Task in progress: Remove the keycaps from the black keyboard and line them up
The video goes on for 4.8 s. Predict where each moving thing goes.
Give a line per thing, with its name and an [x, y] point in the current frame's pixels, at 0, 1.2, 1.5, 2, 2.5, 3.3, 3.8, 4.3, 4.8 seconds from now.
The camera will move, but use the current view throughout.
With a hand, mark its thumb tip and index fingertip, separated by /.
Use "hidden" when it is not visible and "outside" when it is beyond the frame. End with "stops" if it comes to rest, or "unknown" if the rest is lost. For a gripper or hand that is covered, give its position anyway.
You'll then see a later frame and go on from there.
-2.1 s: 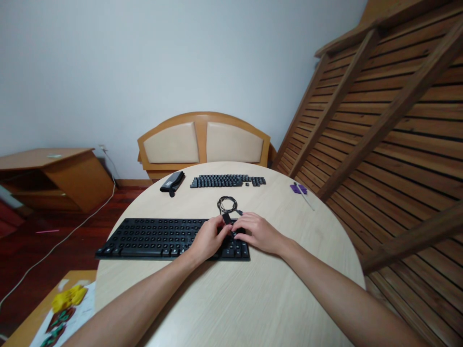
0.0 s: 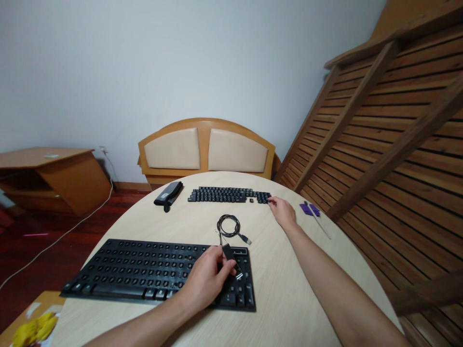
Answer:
black wire keycap puller: [228, 253] [236, 264] [236, 267] [238, 272] [241, 274] [244, 275] [242, 270] [245, 278] [241, 274]
left hand: [233, 260]/[230, 268] [240, 272]/[237, 277] [241, 276]/[243, 279] [245, 282]/[247, 287] [247, 284]/[244, 288] [250, 289]/[252, 290] [247, 279]/[248, 283] [252, 290]/[255, 292] [248, 280]/[250, 285]
right hand: [271, 203]/[268, 200] [250, 324]/[241, 276] [251, 320]/[247, 283] [252, 322]/[250, 289] [251, 320]/[244, 288] [251, 320]/[244, 286] [250, 321]/[248, 288] [250, 321]/[253, 295] [249, 318]/[245, 289]

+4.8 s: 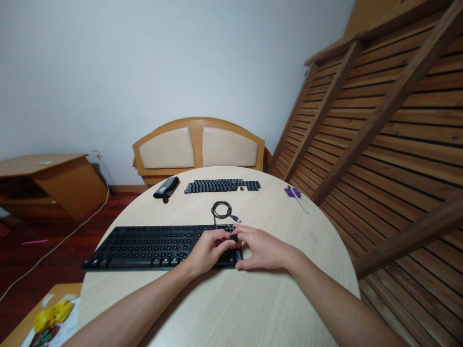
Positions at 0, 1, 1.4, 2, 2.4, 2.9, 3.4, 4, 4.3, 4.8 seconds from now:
black wire keycap puller: [231, 238] [217, 218] [221, 223] [223, 225] [222, 226] [223, 227] [223, 228] [223, 228] [222, 227] [225, 230]
long black keycap: hidden [242, 238] [251, 222] [253, 230] [258, 215] [264, 193] [265, 191] [263, 190] stops
left hand: [236, 241]/[238, 246] [223, 219]/[219, 226] [226, 227]/[224, 233] [228, 229]/[227, 234] [227, 229]/[225, 234] [227, 230]/[227, 237] [228, 230]/[228, 237] [226, 230]/[228, 236] [226, 229]/[227, 235] [228, 234]/[230, 241]
right hand: [238, 269]/[235, 250] [234, 248]/[238, 243] [248, 225]/[245, 226] [251, 224]/[249, 222] [255, 218]/[253, 215] [265, 195]/[266, 194] [263, 195]/[264, 192] [262, 193]/[261, 190] [262, 193]/[263, 186] [240, 214]/[234, 214]

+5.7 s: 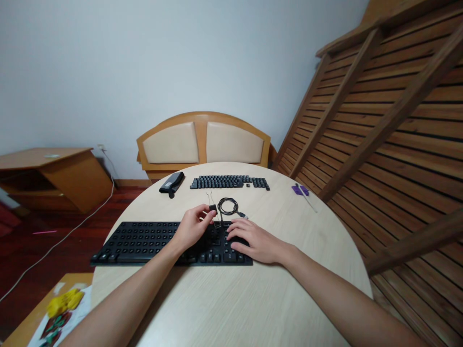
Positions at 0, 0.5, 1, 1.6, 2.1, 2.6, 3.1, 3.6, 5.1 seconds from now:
black keyboard with cable: [174, 243] [217, 243] [241, 241] [247, 230] [255, 225] [261, 226] stops
black wire keycap puller: [213, 209] [211, 207] [209, 208] [207, 208] [208, 208] [197, 205] [199, 212] [199, 212] [205, 211]
left hand: [217, 212]/[214, 218] [215, 210]/[212, 216] [213, 210]/[211, 217] [212, 209]/[208, 218] [212, 211]/[208, 217] [197, 209]/[194, 212] [192, 242]/[191, 234] [195, 240]/[191, 234] [196, 238]/[192, 232]
right hand: [233, 247]/[228, 243] [257, 222]/[256, 225] [262, 217]/[259, 210] [265, 213]/[267, 207] [261, 209]/[259, 202] [191, 217]/[192, 212] [191, 219]/[196, 213] [193, 220]/[195, 214] [196, 210]/[196, 222]

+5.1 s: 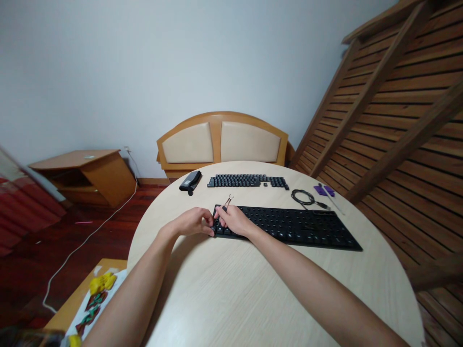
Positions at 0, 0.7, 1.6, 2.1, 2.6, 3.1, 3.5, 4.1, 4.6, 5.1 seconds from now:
black wire keycap puller: [224, 209] [229, 204] [227, 205] [226, 206] [231, 204] [235, 206] [231, 208] stops
small black keycap: [214, 225] [207, 199] [208, 188] stops
left hand: [215, 235]/[211, 229] [207, 202]/[204, 201] [207, 189]/[206, 187] [207, 190]/[207, 187] [210, 197]/[211, 191] [216, 231]/[218, 221] [221, 237]/[220, 228] [221, 237]/[217, 229] stops
right hand: [215, 208]/[215, 219] [221, 199]/[218, 211] [218, 202]/[216, 214] [217, 203]/[216, 215] [224, 197]/[220, 212] [225, 204]/[225, 211] [222, 208]/[224, 217] [221, 213]/[224, 221] [221, 210]/[224, 218] [222, 210]/[224, 218]

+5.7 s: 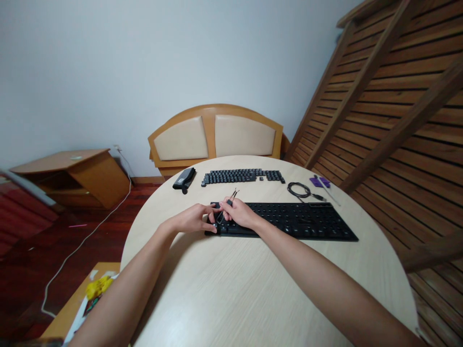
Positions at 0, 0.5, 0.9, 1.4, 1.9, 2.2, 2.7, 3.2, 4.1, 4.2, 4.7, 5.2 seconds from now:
small black keycap: [216, 225] [209, 196] [204, 184] [205, 185] [205, 185] [205, 185] [203, 185] [204, 184] [208, 185] stops
left hand: [219, 231]/[213, 228] [211, 199]/[209, 196] [209, 186]/[209, 184] [208, 186]/[208, 183] [207, 186]/[209, 183] [207, 186]/[209, 183] [202, 187]/[205, 183] [203, 187]/[206, 183] [215, 222]/[222, 222] [219, 226]/[222, 224] [225, 235]/[220, 228] [224, 236]/[219, 226]

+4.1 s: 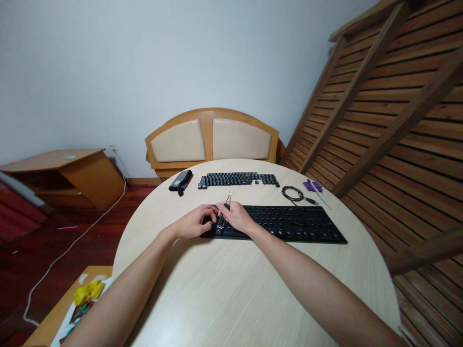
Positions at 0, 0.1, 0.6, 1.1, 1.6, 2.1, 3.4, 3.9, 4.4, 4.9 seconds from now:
black wire keycap puller: [226, 206] [225, 208] [226, 208] [225, 209] [225, 209] [227, 211] [230, 209] [232, 205] [240, 207] [241, 212]
small black keycap: hidden hidden hidden hidden hidden hidden [220, 230] [215, 218] [209, 193] [208, 186]
left hand: [210, 224]/[217, 224] [214, 228]/[217, 226] [220, 237]/[215, 230] [219, 238]/[214, 228] [220, 237]/[215, 230] [220, 237]/[215, 230] [222, 236]/[216, 232] [216, 223]/[213, 220] [210, 195]/[211, 192] [209, 188]/[211, 186]
right hand: [216, 203]/[219, 216] [214, 205]/[218, 217] [214, 207]/[218, 218] [212, 209]/[217, 220] [214, 205]/[217, 219] [217, 211]/[221, 222] [218, 209]/[222, 220] [222, 203]/[224, 214] [231, 208]/[232, 211] [235, 213]/[231, 214]

